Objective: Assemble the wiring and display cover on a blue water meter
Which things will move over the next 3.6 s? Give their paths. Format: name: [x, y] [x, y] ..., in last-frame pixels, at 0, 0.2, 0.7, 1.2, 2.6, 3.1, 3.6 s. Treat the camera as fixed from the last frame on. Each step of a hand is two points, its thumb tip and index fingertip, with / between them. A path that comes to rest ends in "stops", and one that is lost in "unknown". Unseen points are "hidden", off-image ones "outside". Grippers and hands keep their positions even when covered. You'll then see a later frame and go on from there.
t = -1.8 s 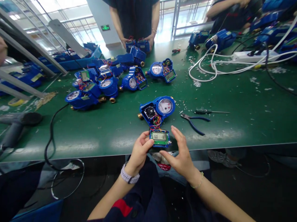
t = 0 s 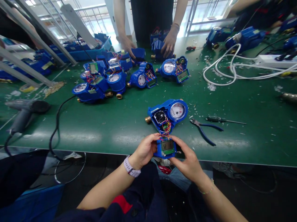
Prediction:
blue display cover with LCD board: [166, 148] [170, 149] [186, 147] [187, 145] [189, 141] [186, 142] [188, 138]
left hand: [161, 137]/[164, 136] [164, 139]/[168, 140] [171, 137]/[176, 126] [173, 137]/[172, 136] [179, 139]/[178, 138] [176, 136]/[172, 138] [178, 134]/[179, 135]
right hand: [169, 154]/[171, 138] [172, 155]/[173, 137] [186, 156]/[178, 135] [190, 153]/[178, 136] [194, 147]/[183, 132] [192, 148]/[183, 132] [191, 146]/[182, 132]

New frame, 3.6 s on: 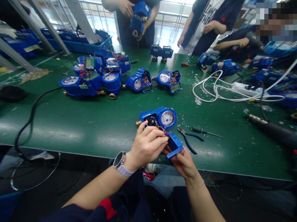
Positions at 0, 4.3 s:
blue display cover with LCD board: [174, 145] [165, 155]
left hand: [166, 141]/[167, 141] [134, 153]/[136, 156]

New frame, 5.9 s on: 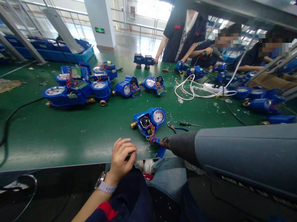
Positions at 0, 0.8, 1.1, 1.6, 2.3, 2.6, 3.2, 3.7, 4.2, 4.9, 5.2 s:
gray heat gun with red trigger: hidden hidden hidden [254, 133] [225, 123] stops
left hand: [133, 151]/[136, 151] [133, 151]/[136, 150] [137, 151]/[140, 150] [156, 146]/[158, 139] [156, 142]/[158, 141] [156, 141]/[157, 142] [157, 138]/[158, 139] [156, 134]/[158, 134] [155, 142]/[156, 136] [153, 135]/[154, 137] [155, 136]/[156, 138]

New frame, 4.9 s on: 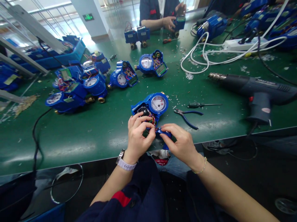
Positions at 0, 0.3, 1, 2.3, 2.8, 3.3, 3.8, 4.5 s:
left hand: [152, 127]/[154, 129] [155, 129]/[156, 130] [154, 133]/[154, 134] [153, 129]/[152, 131] stops
right hand: [162, 134]/[161, 133] [162, 130]/[159, 131] [160, 131]/[159, 134] [156, 128]/[157, 125] [157, 127]/[160, 122] [159, 125]/[161, 120] [157, 129]/[161, 125] [159, 128]/[158, 131]

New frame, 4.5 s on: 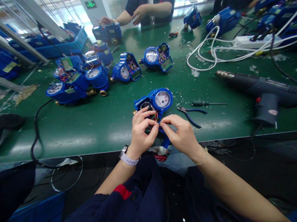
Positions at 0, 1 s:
right hand: [163, 124]/[161, 127] [162, 125]/[164, 121]

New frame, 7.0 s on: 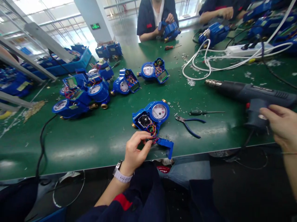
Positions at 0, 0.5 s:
gray heat gun with red trigger: [258, 99] [247, 98]
right hand: [254, 109]/[262, 105] [172, 140]/[173, 134]

